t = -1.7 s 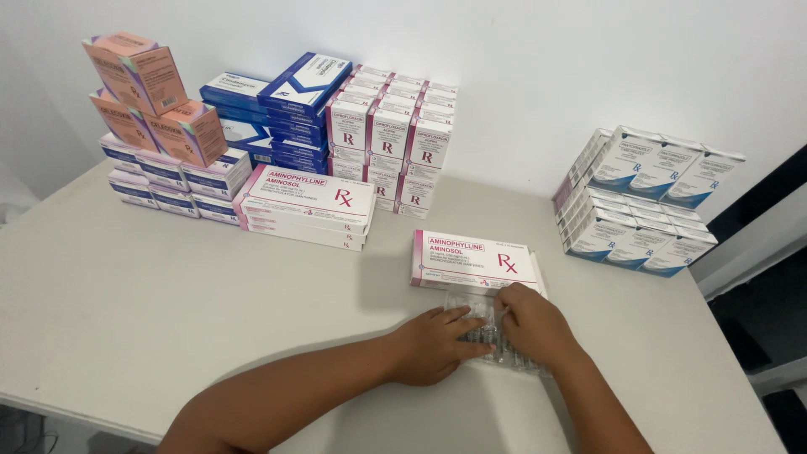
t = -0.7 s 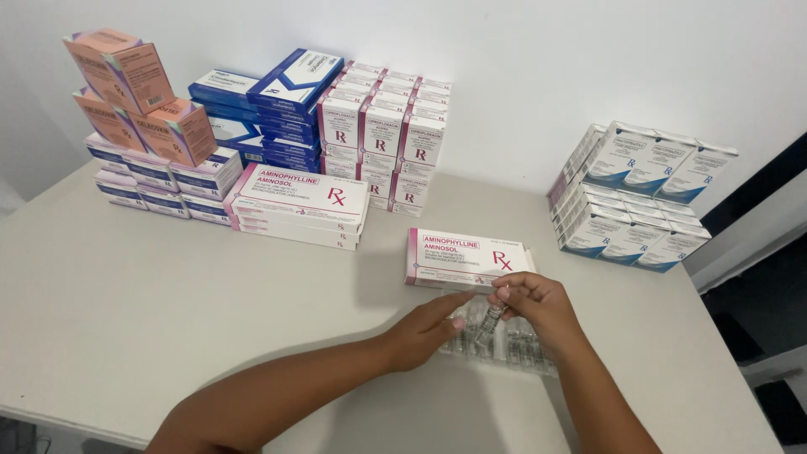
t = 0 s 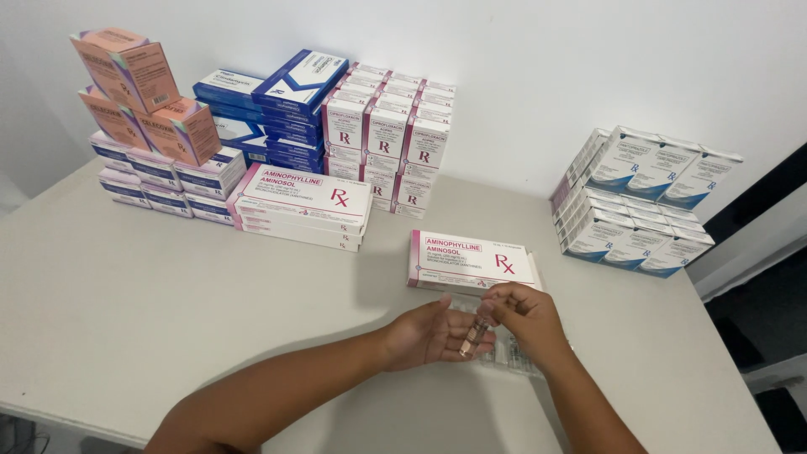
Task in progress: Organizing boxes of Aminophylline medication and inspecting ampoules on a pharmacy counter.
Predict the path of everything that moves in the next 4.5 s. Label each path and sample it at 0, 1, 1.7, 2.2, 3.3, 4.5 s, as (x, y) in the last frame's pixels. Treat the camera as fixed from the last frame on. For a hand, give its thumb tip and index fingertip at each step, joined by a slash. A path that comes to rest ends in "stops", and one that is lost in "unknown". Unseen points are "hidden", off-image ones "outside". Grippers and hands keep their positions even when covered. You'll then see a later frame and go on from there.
clear glass ampoule: (474, 337) (476, 341) (462, 339) (461, 339) (476, 340) (501, 332)
left hand: (450, 291)/(493, 324) (445, 288)/(493, 327) (449, 291)/(494, 335) (451, 293)/(494, 335) (449, 291)/(495, 328) (478, 405)/(504, 360)
right hand: (488, 303)/(484, 300) (484, 308)/(476, 296) (478, 314)/(483, 313) (475, 315)/(485, 316) (483, 311)/(477, 299) (502, 315)/(509, 311)

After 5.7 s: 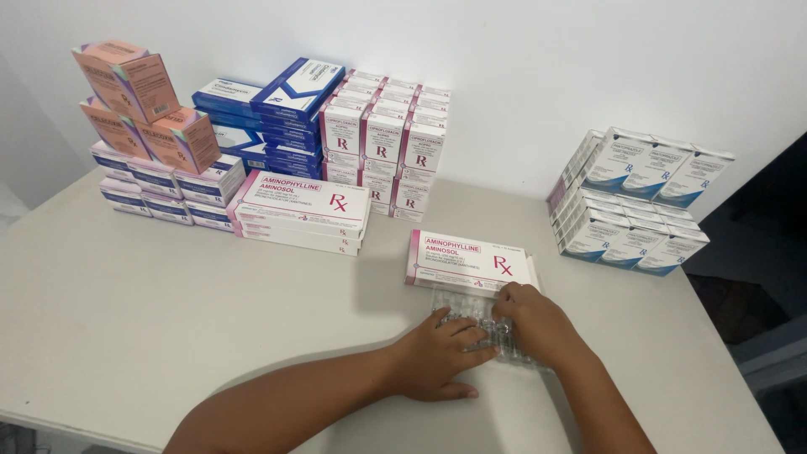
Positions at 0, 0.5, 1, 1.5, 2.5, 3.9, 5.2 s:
clear glass ampoule: (503, 337) (502, 335) (504, 342) (489, 336) (478, 345) (466, 380) (349, 350)
left hand: (474, 397)/(493, 352) (474, 398)/(494, 356) (474, 400)/(490, 350) (467, 308)/(495, 319) (452, 294)/(497, 323) (428, 414)/(438, 379) (341, 348)/(352, 334)
right hand: (520, 325)/(500, 320) (516, 318)/(507, 315) (503, 323)/(495, 317) (506, 301)/(499, 294) (490, 313)/(485, 305) (477, 348)/(473, 347) (355, 314)/(353, 305)

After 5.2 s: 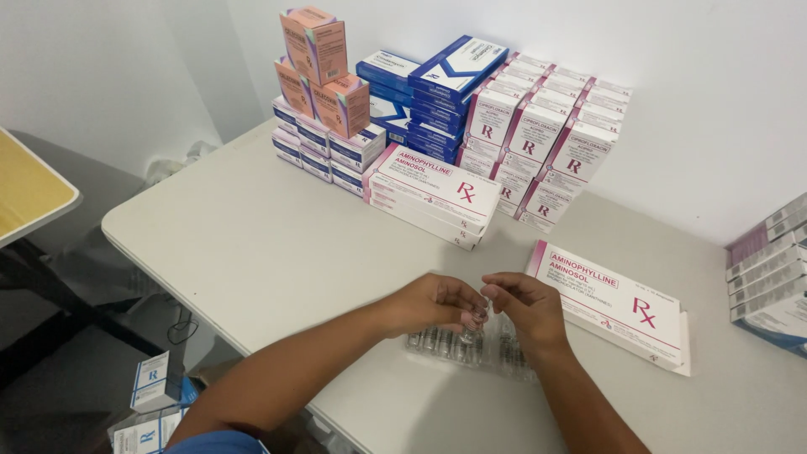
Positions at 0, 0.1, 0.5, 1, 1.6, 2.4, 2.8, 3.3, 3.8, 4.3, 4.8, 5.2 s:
clear glass ampoule: (474, 323) (473, 323) (477, 321) (491, 338) (496, 341) hidden hidden hidden hidden hidden hidden hidden
clear glass ampoule: (507, 349) (507, 349) (507, 349) (507, 349) (507, 349) (511, 342) (507, 336) (498, 320) (493, 321) (486, 321) (483, 322) (499, 328)
left hand: (470, 318)/(481, 309) (468, 321)/(481, 307) (472, 325)/(479, 305) (469, 343)/(490, 325) (477, 372)/(495, 355) (478, 371)/(493, 355) (481, 355)/(500, 320) (480, 344)/(500, 308) (479, 342)/(493, 305) (482, 341)/(497, 304) (479, 343)/(492, 308) (493, 347)/(506, 311)
right hand: (488, 290)/(486, 281) (487, 289)/(484, 279) (491, 288)/(485, 277) (502, 298)/(502, 293) (497, 309)/(504, 300) (532, 317)/(517, 313) (518, 306)/(510, 295) (523, 286)/(515, 274) (517, 290)/(509, 276) (503, 292)/(496, 273) (500, 292)/(493, 273) (514, 295)/(505, 277)

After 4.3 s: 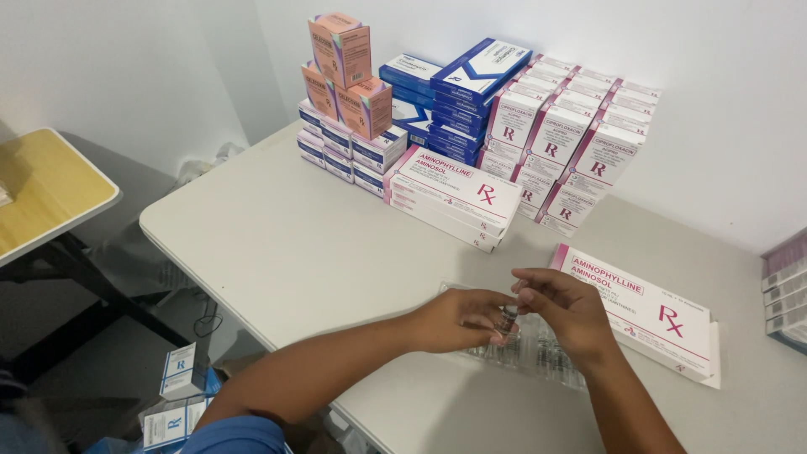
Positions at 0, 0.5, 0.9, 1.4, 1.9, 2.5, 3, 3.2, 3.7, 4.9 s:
clear glass ampoule: (506, 322) (503, 322) (521, 329) (524, 333) (526, 334) (527, 331) (529, 330) (533, 336) (550, 346) hidden
left hand: (501, 341)/(518, 304) (498, 343)/(512, 309) (512, 347)/(527, 313) (516, 352)/(533, 319) (519, 354)/(533, 319) (515, 346)/(532, 318) (513, 343)/(532, 324) (513, 346)/(532, 322) (512, 348)/(537, 323) (507, 399)/(543, 374)
right hand: (525, 292)/(517, 274) (521, 292)/(514, 274) (535, 296)/(527, 278) (539, 299)/(530, 285) (539, 302)/(531, 286) (539, 302)/(538, 293) (539, 301)/(547, 299) (543, 302)/(542, 294) (556, 306)/(550, 295) (574, 331)/(559, 329)

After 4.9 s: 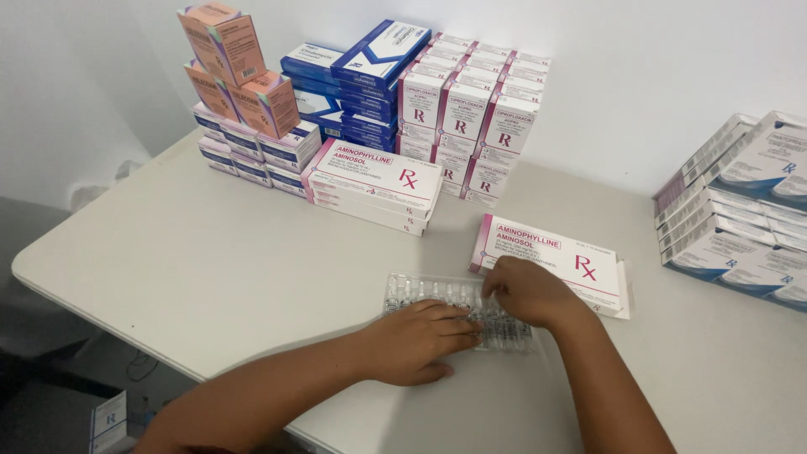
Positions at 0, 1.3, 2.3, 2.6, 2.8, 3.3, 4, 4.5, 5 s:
clear glass ampoule: (497, 328) (570, 352) (561, 336) (560, 332) (556, 332) (565, 337) (568, 338) (580, 356) (579, 354)
left hand: (445, 373)/(475, 341) (525, 384)/(546, 369) (546, 356)/(549, 334) (548, 353)/(546, 338) (546, 354)/(541, 342) (543, 361)/(549, 332) (538, 357)/(551, 334) (541, 371)/(573, 351) (541, 383)/(575, 370)
right hand: (499, 295)/(486, 296) (575, 328)/(566, 317) (575, 299)/(567, 285) (570, 301)/(571, 296) (566, 303)/(573, 304) (579, 300)/(573, 284) (577, 304)/(578, 293) (588, 316)/(582, 306) (576, 329)/(576, 315)

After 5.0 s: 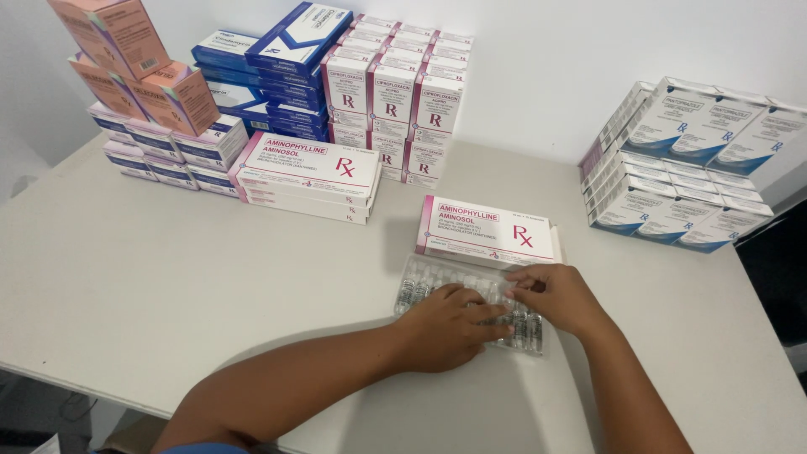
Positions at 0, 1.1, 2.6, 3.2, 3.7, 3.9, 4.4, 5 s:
clear glass ampoule: (520, 328) (522, 328) (522, 325) (505, 299) (485, 301) (484, 301) (486, 301) (478, 305)
left hand: (479, 350)/(508, 333) (481, 348)/(508, 334) (480, 345)/(505, 329) (479, 287)/(495, 269) (454, 245)/(504, 276) (453, 245)/(504, 275) (456, 250)/(508, 291) (461, 252)/(508, 295)
right hand: (509, 294)/(508, 282) (532, 306)/(521, 307) (527, 306)/(517, 294) (523, 279)/(513, 256) (499, 283)/(492, 256) (498, 283)/(492, 256) (499, 280)/(496, 259) (492, 289)/(496, 275)

